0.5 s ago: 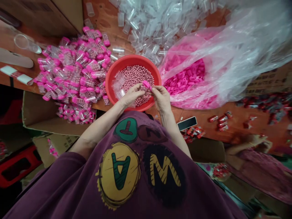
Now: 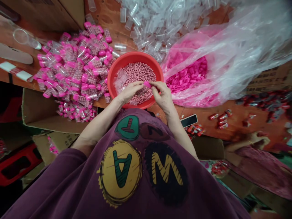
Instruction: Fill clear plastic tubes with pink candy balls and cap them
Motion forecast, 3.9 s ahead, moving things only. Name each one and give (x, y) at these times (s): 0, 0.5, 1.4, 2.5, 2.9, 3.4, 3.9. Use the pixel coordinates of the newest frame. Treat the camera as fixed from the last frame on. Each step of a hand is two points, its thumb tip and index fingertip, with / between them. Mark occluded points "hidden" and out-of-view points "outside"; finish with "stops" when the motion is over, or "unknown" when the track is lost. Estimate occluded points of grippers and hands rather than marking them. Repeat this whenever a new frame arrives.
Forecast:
clear tube filled with pink candy: (141, 87) (138, 90) (143, 91) (141, 92) (141, 93) (143, 92) (140, 93)
pink plastic cap: (147, 84) (153, 84) (147, 87) (146, 88) (146, 90) (148, 90) (144, 90)
left hand: (145, 84)/(148, 86) (141, 88)/(146, 85) (145, 87)/(150, 86) (146, 88)/(147, 88) (146, 91)/(146, 89) (149, 92)/(146, 87) (145, 91)/(143, 86)

